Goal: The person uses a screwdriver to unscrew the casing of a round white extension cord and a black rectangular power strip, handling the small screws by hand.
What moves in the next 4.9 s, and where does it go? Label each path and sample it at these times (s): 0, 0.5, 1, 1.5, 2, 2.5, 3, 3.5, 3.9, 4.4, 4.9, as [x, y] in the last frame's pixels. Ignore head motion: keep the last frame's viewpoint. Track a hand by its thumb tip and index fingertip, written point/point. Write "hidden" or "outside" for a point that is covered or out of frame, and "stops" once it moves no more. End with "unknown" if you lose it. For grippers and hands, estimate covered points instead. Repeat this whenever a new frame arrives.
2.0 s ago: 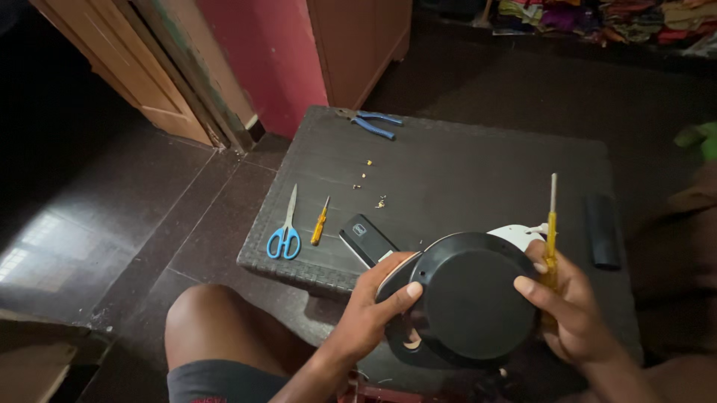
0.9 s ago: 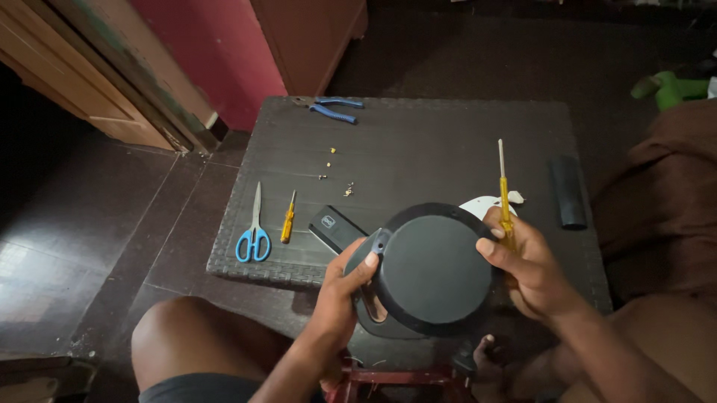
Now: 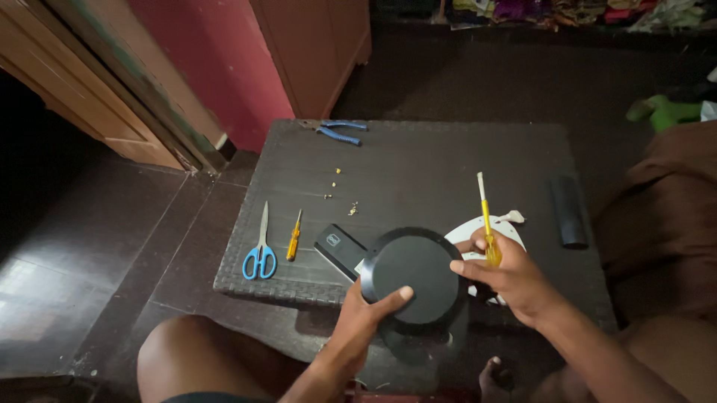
round black extension cord reel: [412, 280] [427, 317] [421, 306] [421, 309] [424, 312] [429, 321] [431, 323] [416, 317] [412, 305] stops
long yellow screwdriver: [486, 222] [475, 213] [465, 272] [468, 277] [458, 271] [448, 279] [457, 287] [426, 279] [436, 275] [430, 275] [416, 279]
left hand: [406, 293]/[396, 271] [419, 298]/[416, 274] [401, 286]/[397, 276] [403, 291]/[403, 263] [405, 295]/[409, 268] [414, 288]/[419, 272] [418, 294]/[418, 276] [405, 285]/[405, 268] [400, 274]/[398, 257] stops
right hand: [456, 267]/[477, 250] [478, 231]/[465, 248] [467, 286]/[467, 269] [467, 283]/[468, 276] [453, 274]/[450, 256] [440, 272]/[445, 273] [440, 290]/[447, 280] [423, 294]/[436, 268] [416, 283]/[427, 252] [424, 278]/[442, 259] [412, 293]/[415, 264]

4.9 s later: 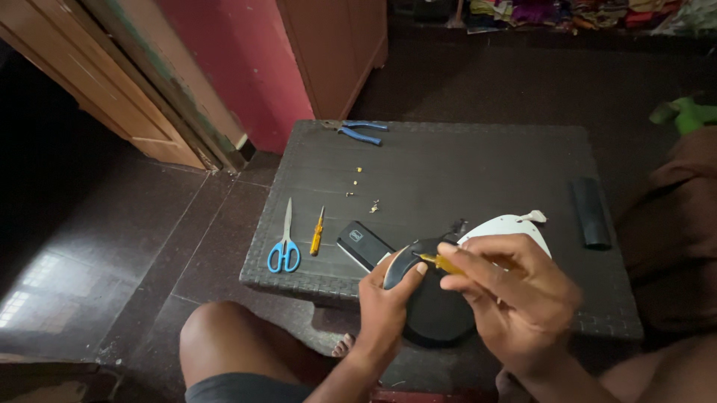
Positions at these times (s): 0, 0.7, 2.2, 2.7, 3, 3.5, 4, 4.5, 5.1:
right hand: [440, 276]/[443, 249] [452, 266]/[455, 239] [470, 259]/[472, 235] [470, 269]/[463, 246] [479, 258]/[468, 240] [449, 278]/[457, 244] [450, 265]/[453, 251] [468, 255]/[474, 237] [475, 257]/[460, 246]

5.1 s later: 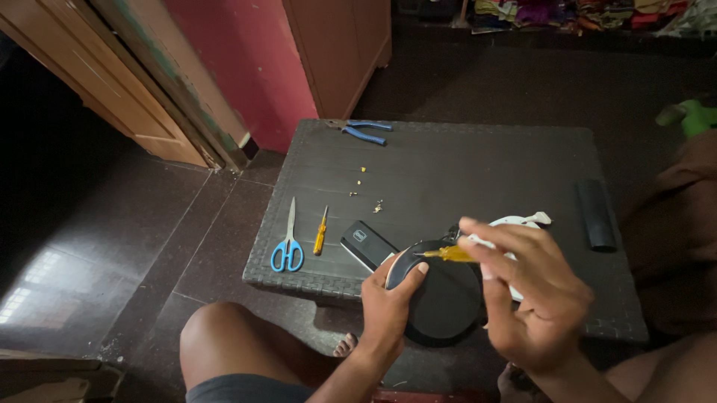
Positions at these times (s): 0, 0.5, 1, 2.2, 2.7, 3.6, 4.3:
round black extension cord reel: [439, 296] [439, 296] [440, 294] [450, 233] [475, 212] [430, 188] [430, 188]
long yellow screwdriver: [450, 254] [453, 255] [450, 254] [480, 266] [500, 263] [450, 279] [460, 284]
small metal screw: hidden hidden hidden hidden [394, 261] [400, 277] hidden
left hand: [422, 267]/[425, 252] [423, 268]/[424, 252] [425, 266]/[427, 252] [363, 235]/[394, 218] [341, 227]/[404, 198] [348, 239]/[410, 216] [366, 238]/[423, 225]
right hand: [481, 259]/[466, 248] [476, 264]/[464, 254] [477, 260]/[454, 242] [448, 264]/[461, 228] [508, 209]/[503, 218] [421, 275]/[423, 266] [424, 290]/[425, 283]

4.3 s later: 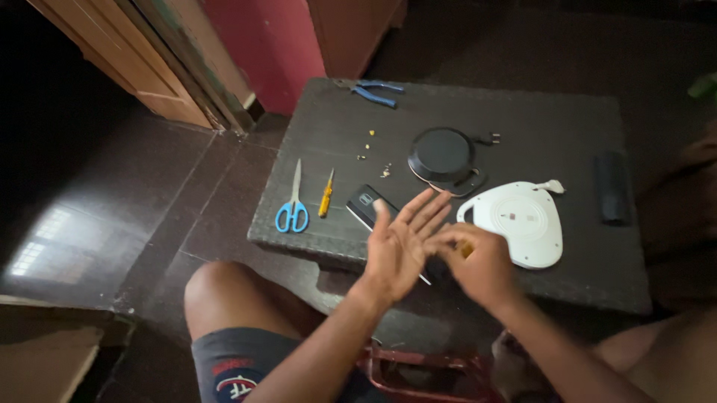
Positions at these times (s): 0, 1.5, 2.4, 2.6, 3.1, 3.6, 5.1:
long yellow screwdriver: [465, 249] [468, 247] [420, 213] [400, 197] [381, 186] [393, 185] [431, 198]
black rectangular power strip: [374, 213] [399, 231] [401, 245] [401, 246] [397, 240] [391, 241] [390, 242]
left hand: [374, 196]/[433, 187] [425, 267]/[418, 279] [392, 211]/[373, 214] [400, 214]/[380, 213] [406, 214]/[383, 215] [405, 213]/[384, 213] [403, 216]/[378, 191]
right hand: [428, 252]/[430, 246] [450, 254]/[450, 249] [400, 218]/[401, 216] [386, 199]/[389, 195] [380, 186]/[379, 185] [381, 189]/[378, 185] [416, 201]/[411, 193]

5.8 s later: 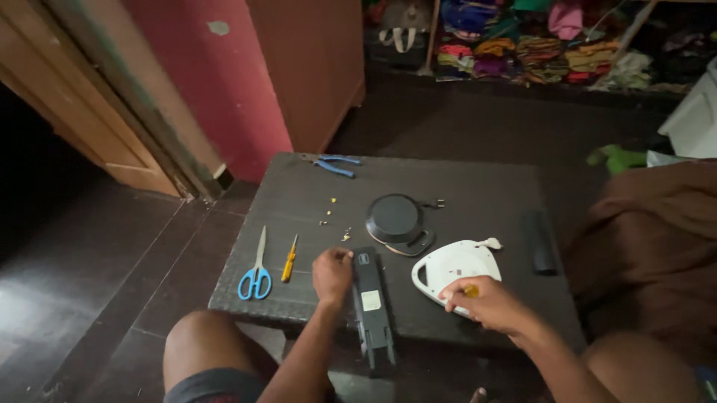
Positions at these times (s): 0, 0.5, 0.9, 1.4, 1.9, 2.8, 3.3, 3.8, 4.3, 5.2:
long yellow screwdriver: [470, 291] [482, 291] [483, 287] [427, 287] [419, 288] [427, 284] [433, 280] [430, 270] stops
black rectangular power strip: [372, 306] [372, 306] [372, 306] [372, 306] [369, 302] [359, 299] stops
left hand: [349, 253]/[347, 252] [350, 252]/[346, 253] [378, 259]/[373, 258] [391, 288]/[393, 290] [373, 315]/[342, 317] [330, 246]/[330, 240] [335, 233]/[337, 233] [336, 232]/[337, 231] [349, 234]/[346, 231] [392, 269]/[385, 253]
right hand: [449, 292]/[443, 298] [459, 296]/[465, 309] [458, 295]/[452, 291] [400, 293]/[401, 283] [402, 290]/[401, 291] [408, 283]/[402, 278] [410, 276]/[409, 279] [408, 267]/[404, 267] [410, 270]/[401, 267] [402, 271]/[398, 267]

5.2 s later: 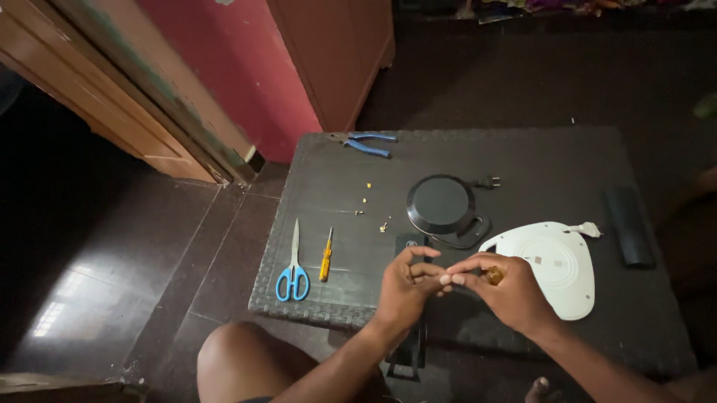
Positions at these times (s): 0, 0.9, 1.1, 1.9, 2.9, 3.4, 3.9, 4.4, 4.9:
long yellow screwdriver: [493, 275] [495, 287] [513, 281] [543, 303] [513, 309] [507, 301] [500, 321] [487, 313] [487, 273]
black rectangular power strip: [410, 308] [401, 295] [398, 299] [459, 353] [439, 360] [441, 357] [437, 355] [436, 351] [369, 312]
left hand: [446, 274]/[436, 253] [424, 286]/[386, 262] [424, 293]/[383, 260] [492, 348]/[450, 311] [470, 339]/[429, 313] [469, 343]/[430, 317] [466, 343]/[427, 314] [465, 342]/[423, 319] [399, 294]/[373, 290]
right hand: [458, 277]/[453, 271] [455, 280]/[458, 274] [471, 273]/[472, 269] [495, 289]/[498, 281] [471, 302]/[473, 286] [475, 295]/[467, 288] [472, 313]/[459, 301] [460, 314]/[452, 300] [460, 275]/[461, 268]

